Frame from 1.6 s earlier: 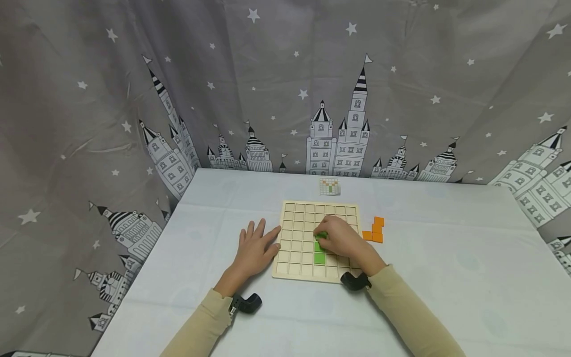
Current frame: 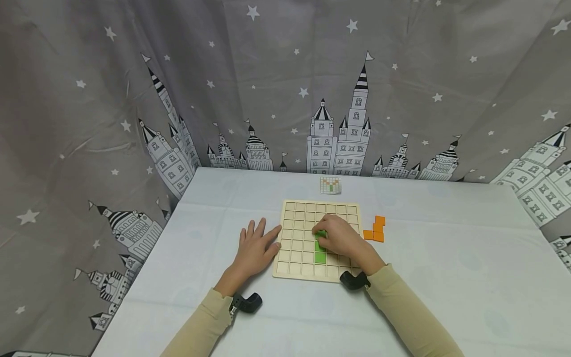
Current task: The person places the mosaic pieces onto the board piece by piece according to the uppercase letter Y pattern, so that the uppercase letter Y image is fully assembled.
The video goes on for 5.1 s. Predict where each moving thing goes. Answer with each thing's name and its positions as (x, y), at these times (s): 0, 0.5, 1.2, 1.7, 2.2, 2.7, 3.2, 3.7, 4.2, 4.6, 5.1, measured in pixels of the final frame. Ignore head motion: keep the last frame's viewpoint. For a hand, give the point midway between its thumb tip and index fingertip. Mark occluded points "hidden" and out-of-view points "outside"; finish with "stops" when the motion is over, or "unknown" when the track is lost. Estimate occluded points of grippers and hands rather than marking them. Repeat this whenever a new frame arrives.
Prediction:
right hand: (305, 235) (306, 235) (328, 226) (354, 225) (360, 231) (365, 236) (367, 241) stops

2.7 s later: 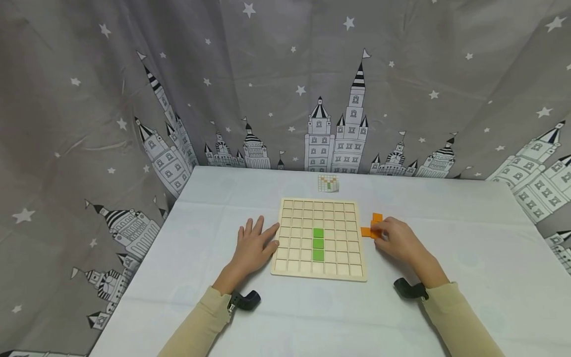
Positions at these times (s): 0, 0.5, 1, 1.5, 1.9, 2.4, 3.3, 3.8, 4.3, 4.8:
orange square mosaic tile: (376, 234) (377, 236) (377, 237) (375, 237) (375, 236) (375, 237) (373, 233) (353, 227) (334, 222) (321, 221)
right hand: (362, 234) (365, 239) (363, 239) (360, 237) (360, 238) (361, 239) (358, 235) (338, 227) (319, 223) (304, 222)

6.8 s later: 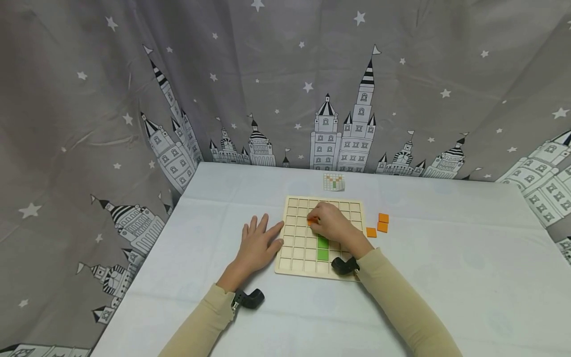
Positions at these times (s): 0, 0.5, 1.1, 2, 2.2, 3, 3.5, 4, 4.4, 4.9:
right hand: (298, 222) (298, 222) (300, 220) (339, 220) (347, 221) (311, 220) (304, 223) (320, 219) (342, 223) (355, 229)

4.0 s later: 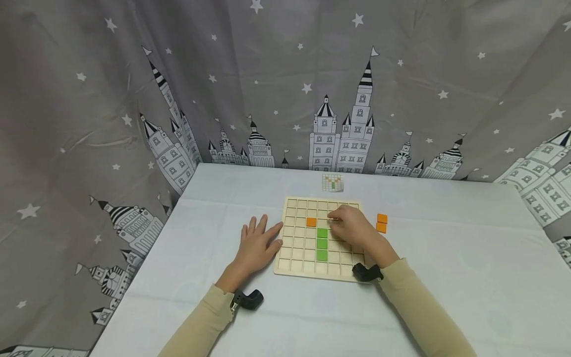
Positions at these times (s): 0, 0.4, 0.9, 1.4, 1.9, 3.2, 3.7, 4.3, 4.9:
orange square mosaic tile: hidden hidden hidden (370, 232) (370, 232) (371, 233) (372, 232) (363, 220) (337, 211)
right hand: (319, 220) (341, 223) (354, 229) (356, 230) (354, 231) (355, 232) (356, 231) (348, 219) (321, 212)

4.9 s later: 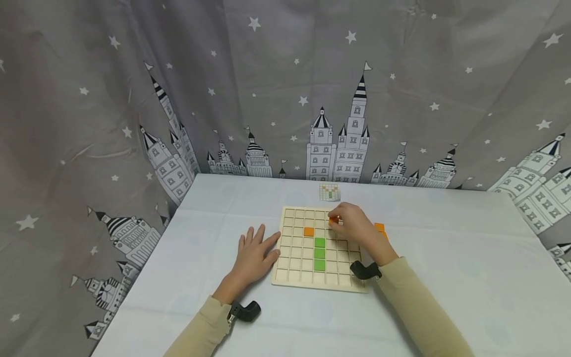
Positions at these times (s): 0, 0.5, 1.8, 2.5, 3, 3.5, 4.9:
orange square mosaic tile: (334, 219) (315, 217) (298, 219) stops
right hand: (318, 221) (300, 220) (284, 221) (284, 222) (284, 221) (285, 221) (363, 227)

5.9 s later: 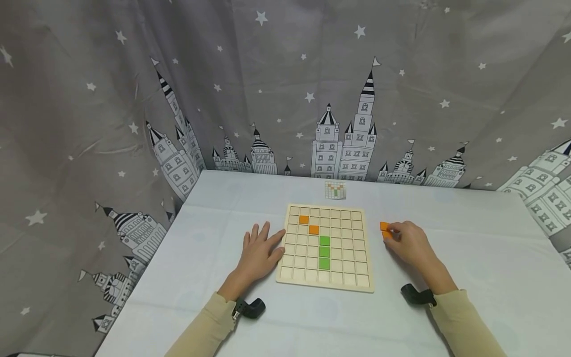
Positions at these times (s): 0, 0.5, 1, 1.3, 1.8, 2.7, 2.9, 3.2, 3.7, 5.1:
orange square mosaic tile: (387, 235) (388, 234) (387, 235) (388, 235) (390, 235) (391, 237) (391, 238) (390, 238) (391, 238) (364, 227)
right hand: (376, 234) (376, 235) (374, 236) (374, 239) (376, 238) (377, 240) (376, 240) (376, 240) (376, 240) (350, 226)

